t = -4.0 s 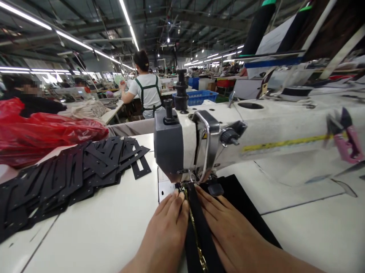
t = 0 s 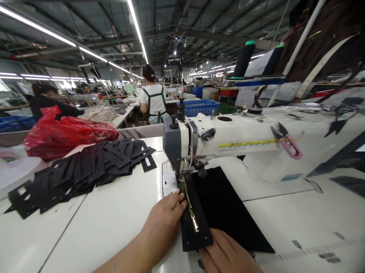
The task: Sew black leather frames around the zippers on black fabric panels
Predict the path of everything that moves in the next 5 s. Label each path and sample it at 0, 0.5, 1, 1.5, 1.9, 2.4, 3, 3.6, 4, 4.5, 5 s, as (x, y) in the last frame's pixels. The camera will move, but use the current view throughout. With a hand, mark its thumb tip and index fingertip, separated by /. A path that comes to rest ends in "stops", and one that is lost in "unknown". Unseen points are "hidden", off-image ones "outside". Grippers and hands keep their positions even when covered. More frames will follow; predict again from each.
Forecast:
black fabric panel with gold zipper and leather frame: (214, 209) (213, 208) (213, 207) (213, 202) (209, 190) (207, 183) (196, 188) (196, 192) (198, 191) (206, 186) (209, 184)
left hand: (179, 210)/(189, 204) (179, 212)/(189, 203) (180, 210)/(189, 202) (183, 206)/(189, 200) (182, 197)/(189, 191) (176, 190)/(185, 185) (174, 203)/(184, 187) (177, 203)/(186, 190) (180, 200)/(188, 191) (175, 203)/(186, 191) (182, 199)/(188, 196)
right hand: (206, 250)/(195, 247) (207, 247)/(195, 244) (205, 243)/(196, 229) unknown

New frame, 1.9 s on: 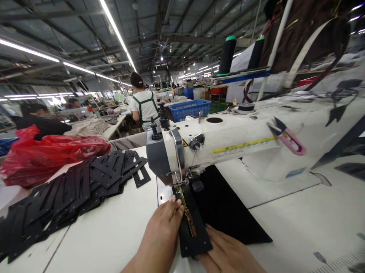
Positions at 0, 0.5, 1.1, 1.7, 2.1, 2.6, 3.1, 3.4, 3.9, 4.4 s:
black fabric panel with gold zipper and leather frame: (210, 205) (206, 195) (195, 203) (196, 208) (198, 205) (206, 199) (209, 197) (206, 189) (206, 185) (198, 186)
left hand: (179, 218)/(187, 209) (172, 208)/(183, 200) (171, 225)/(181, 203) (175, 224)/(184, 206) (178, 220)/(187, 208) (172, 225)/(184, 209) (180, 221)/(187, 214) (179, 212)/(187, 206) (175, 213)/(182, 205) (177, 203)/(182, 201)
right hand: (202, 247)/(188, 243) (194, 223)/(185, 224) (189, 202)/(185, 204) (190, 196)/(188, 201) (192, 194)/(190, 198) (193, 221)/(183, 216) (197, 233)/(187, 233) (194, 221)/(187, 226) (194, 210)/(187, 212) (193, 205)/(182, 206)

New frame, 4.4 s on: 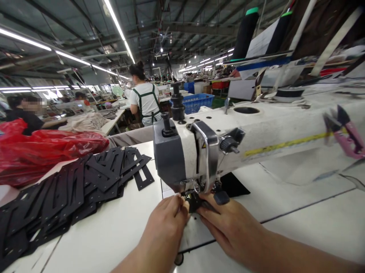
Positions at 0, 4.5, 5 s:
black fabric panel with gold zipper and leather frame: (212, 191) (249, 236) (243, 249)
left hand: (188, 213)/(193, 209) (192, 225)/(194, 217) (185, 218)/(192, 212)
right hand: (208, 216)/(194, 216) (227, 171)/(226, 172) (203, 208)/(195, 205)

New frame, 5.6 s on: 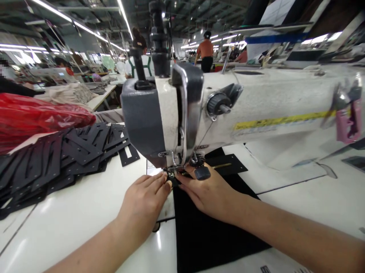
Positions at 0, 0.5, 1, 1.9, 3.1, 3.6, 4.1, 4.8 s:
black fabric panel with gold zipper and leather frame: (211, 220) (208, 219) (206, 213) (207, 206) (204, 223) (204, 242) (213, 222) (208, 213)
left hand: (167, 191)/(172, 187) (167, 188)/(171, 184) (166, 182)/(168, 183) (162, 183)/(166, 184) (208, 272)/(221, 251) (179, 199)/(183, 197) (169, 199)/(174, 202) (170, 199)/(174, 209)
right hand: (182, 184)/(181, 186) (183, 181)/(171, 178) (180, 178)/(174, 186) (184, 182)/(177, 172) (238, 201)/(224, 204) unknown

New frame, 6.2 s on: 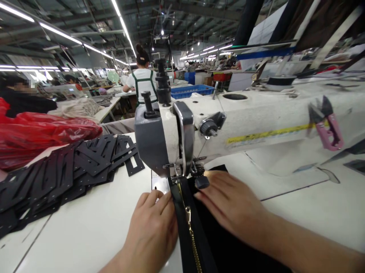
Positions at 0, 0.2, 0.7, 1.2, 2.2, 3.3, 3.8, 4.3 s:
black fabric panel with gold zipper and leather frame: (211, 235) (210, 231) (215, 237) (216, 233) (217, 230) (199, 199) stops
left hand: (174, 212)/(178, 213) (169, 211)/(175, 196) (173, 210)/(184, 201) (171, 207)/(183, 197) (184, 244)/(192, 225) (173, 195)/(177, 194) (174, 195)/(174, 199) (173, 201)/(176, 201)
right hand: (203, 190)/(195, 185) (189, 208)/(178, 190) (189, 208)/(180, 189) (189, 211)/(185, 205) (196, 228)/(182, 202) (184, 184)/(179, 188) (184, 178)/(183, 181) (181, 190)/(180, 184)

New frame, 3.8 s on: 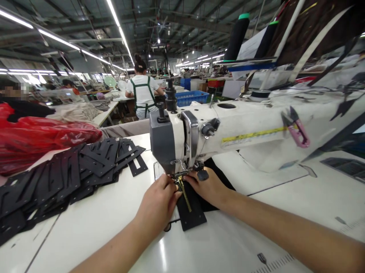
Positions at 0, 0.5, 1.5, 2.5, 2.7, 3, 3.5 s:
black fabric panel with gold zipper and leather frame: (201, 193) (200, 192) (207, 182) (196, 178) stops
left hand: (177, 191)/(178, 194) (176, 195)/(179, 197) (177, 206)/(186, 201) (176, 195)/(180, 189) (175, 191)/(179, 188) (175, 189)/(178, 189) (175, 187)/(177, 187)
right hand: (185, 176)/(184, 180) (183, 186)/(182, 182) (192, 205)/(181, 200) (189, 188)/(180, 188) (187, 186)/(180, 189) (186, 183)/(180, 188) (186, 183)/(179, 187)

